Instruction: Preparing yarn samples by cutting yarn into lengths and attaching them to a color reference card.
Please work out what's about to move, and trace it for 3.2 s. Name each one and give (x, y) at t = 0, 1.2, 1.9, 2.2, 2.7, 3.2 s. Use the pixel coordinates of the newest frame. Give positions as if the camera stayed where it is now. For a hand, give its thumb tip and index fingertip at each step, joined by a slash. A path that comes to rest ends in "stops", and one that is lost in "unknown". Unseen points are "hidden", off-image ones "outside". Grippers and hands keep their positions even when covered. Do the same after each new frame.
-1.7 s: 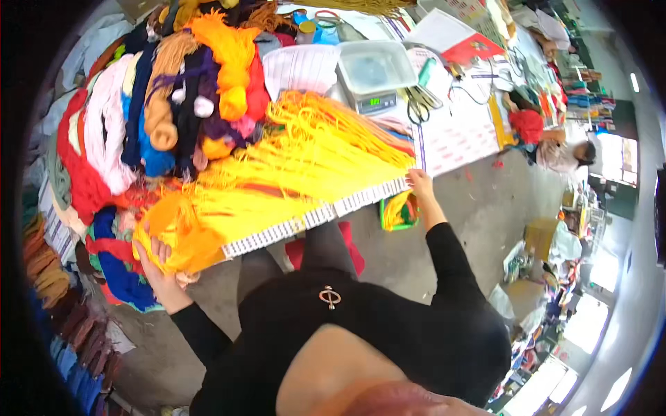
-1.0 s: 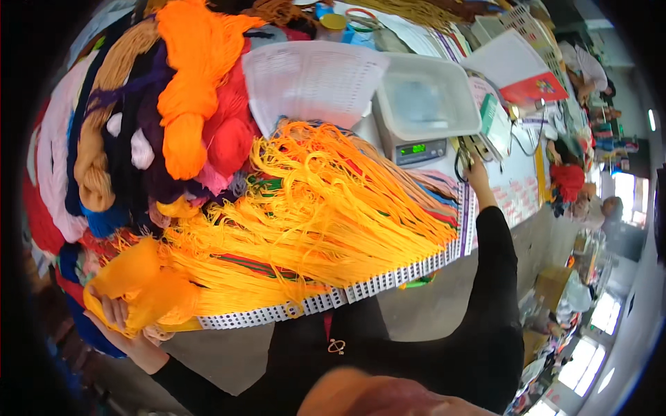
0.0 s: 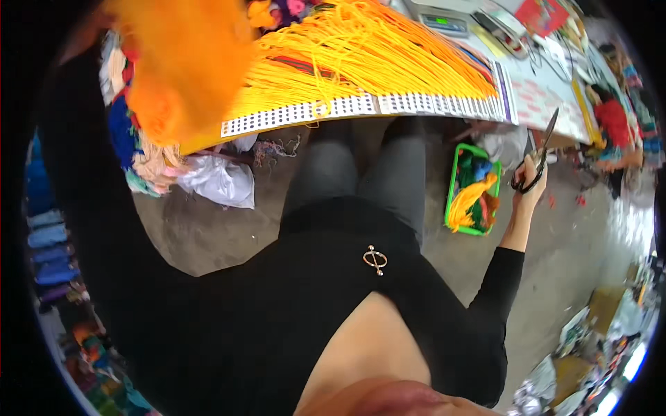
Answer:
yellow yarn skein: (185, 62) (442, 184) (447, 190) (447, 186) (458, 188) (466, 153)
black-handled scissors: (536, 161) (444, 218) (448, 215) (449, 214) (467, 218) (505, 221)
right hand: (527, 156)/(532, 157) (436, 226)/(425, 215) (433, 219)/(428, 218) (435, 220)/(432, 221) (452, 219)/(446, 221) (500, 216)/(493, 210)

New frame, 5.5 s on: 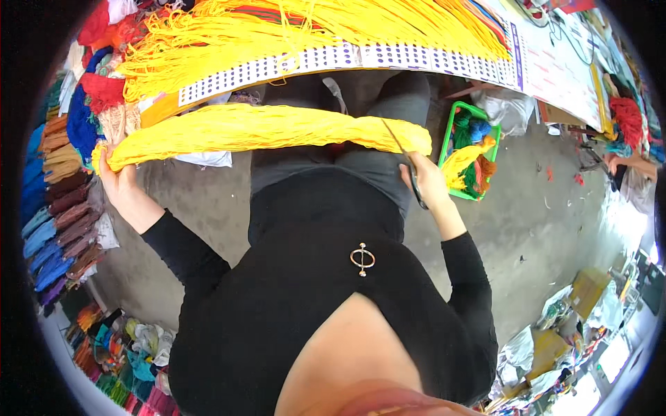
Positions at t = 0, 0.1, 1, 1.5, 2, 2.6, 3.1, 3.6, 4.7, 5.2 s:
yellow yarn skein: (260, 127) (257, 128) (258, 109) (238, 106) (252, 105) (285, 95) (302, 99) (285, 104) (230, 118) (284, 143)
black-handled scissors: (409, 166) (400, 162) (420, 160) (333, 133) (331, 148) (358, 141) (517, 39) (508, 6) outside outside
left hand: (106, 148)/(107, 152) (104, 145)/(105, 151) (121, 124)/(123, 120) (148, 65)/(156, 43) (188, 46)/(199, 19) (237, 36)/(249, 17) (165, 76)/(170, 57) (123, 98)/(125, 82) (79, 135)/(77, 134) (256, 135)/(315, 118)
right hand: (408, 166)/(413, 157) (399, 166)/(404, 157) (404, 164)/(406, 160) (316, 154)/(320, 136) (318, 168)/(323, 153) (339, 151)/(339, 147) (504, 38)/(515, 33) (512, 11)/(516, 5) (372, 151)/(373, 153) (298, 190)/(295, 172)

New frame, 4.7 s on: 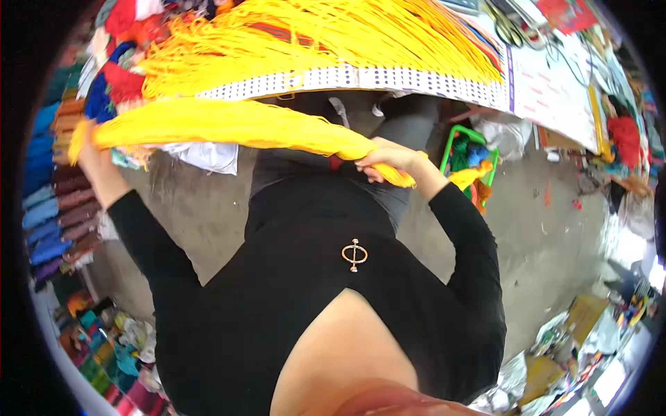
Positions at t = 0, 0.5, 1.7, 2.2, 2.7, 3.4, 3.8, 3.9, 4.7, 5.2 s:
yellow yarn skein: (239, 124) (285, 149) (169, 150) (198, 54) outside (412, 42) (403, 38) (403, 38) (406, 45) (406, 44)
small bunch of yellow yarn strands: hidden hidden (303, 48) (521, 35) (545, 29) (453, 60) (443, 61) (443, 62) (464, 65) (445, 47)
left hand: (99, 119)/(97, 118) (260, 138)/(313, 130) (83, 166)/(106, 114) unknown
right hand: (364, 163)/(366, 166) (292, 191)/(292, 176) (308, 65)/(313, 61) (589, 44)/(591, 46) unknown

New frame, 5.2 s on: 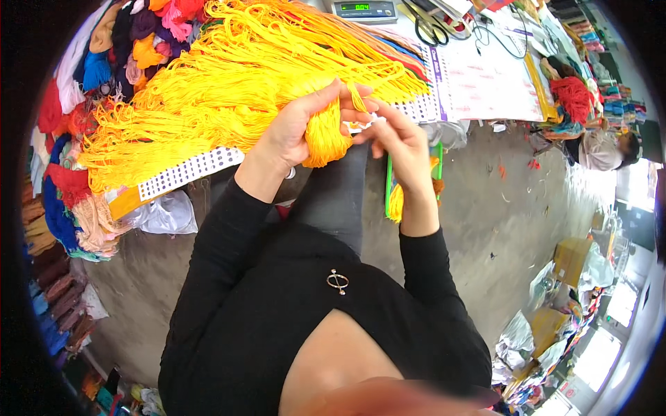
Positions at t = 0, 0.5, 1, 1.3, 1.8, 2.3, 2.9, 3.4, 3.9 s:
small bunch of yellow yarn strands: (358, 102) (360, 127) (360, 126) (361, 128) (361, 127) (360, 127) (360, 125) (362, 127) (380, 126)
left hand: (333, 77)/(365, 91) (338, 85)/(351, 88) (345, 88)/(358, 93) (346, 87)/(360, 93) (343, 85)/(359, 90) (343, 87)/(359, 91) (346, 85)/(363, 89) (345, 86)/(361, 90) (339, 85)/(364, 102)
right hand: (381, 121)/(373, 104) (375, 121)/(365, 125) (385, 121)/(373, 126) (379, 125)/(366, 131) (381, 126)/(371, 139) (385, 125)/(371, 134) (379, 128)/(365, 138) (387, 127)/(373, 137) (398, 121)/(382, 128)

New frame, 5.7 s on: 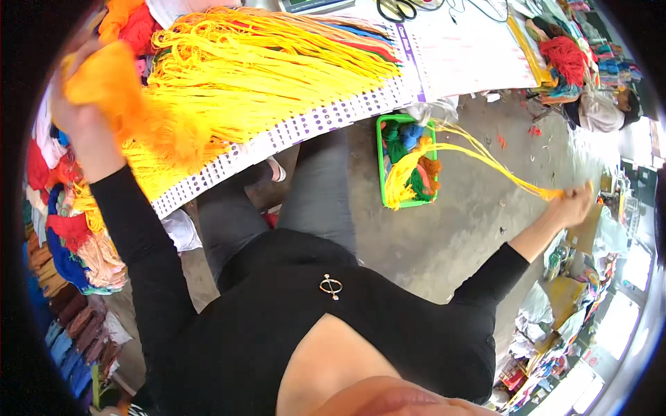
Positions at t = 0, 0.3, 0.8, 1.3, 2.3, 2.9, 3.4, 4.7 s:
yellow yarn skein: (125, 99) (302, 74) (310, 87) (312, 85) (318, 73) (329, 63) (327, 74) (304, 70)
small bunch of yellow yarn strands: (505, 172) (496, 158) (401, 85) (400, 88) (390, 78) (395, 77) (393, 84) (362, 58)
left hand: (87, 49)/(112, 18) (354, 36)/(365, 37) (394, 74)/(394, 82) (402, 87)/(402, 88) (380, 77)/(380, 77) (389, 73)/(393, 74) (391, 75)/(390, 79) (312, 26)/(312, 16)
right hand: (585, 185)/(583, 181) (449, 91)/(452, 83) (402, 77)/(399, 79) (406, 80)/(403, 82) (396, 86)/(398, 83) (405, 80)/(403, 76) (391, 89)/(394, 82) (389, 88)/(392, 81)

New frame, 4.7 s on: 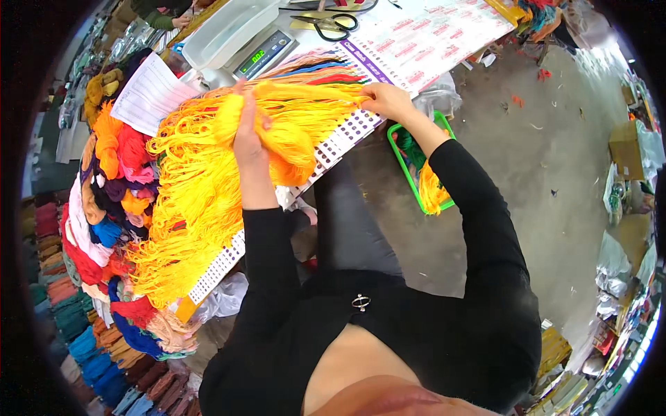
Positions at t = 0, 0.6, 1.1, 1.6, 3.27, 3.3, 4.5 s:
yellow yarn skein: (265, 135) (299, 117) (273, 123) (293, 120) (251, 182) (252, 184) (256, 186)
small bunch of yellow yarn strands: (317, 94) (363, 95) (338, 95) (357, 95) hidden hidden hidden
left hand: (249, 97)/(248, 85) (352, 102)/(340, 71) (316, 101)/(317, 82) (363, 87)/(365, 69) (278, 160)/(302, 149) (278, 163)/(302, 154) (287, 171)/(310, 165)
right hand: (364, 106)/(365, 97) (368, 102)/(370, 94) (366, 110)/(368, 96) (365, 109)/(366, 95) (308, 165)/(308, 169) (311, 165)/(310, 170) (308, 179)/(311, 182)

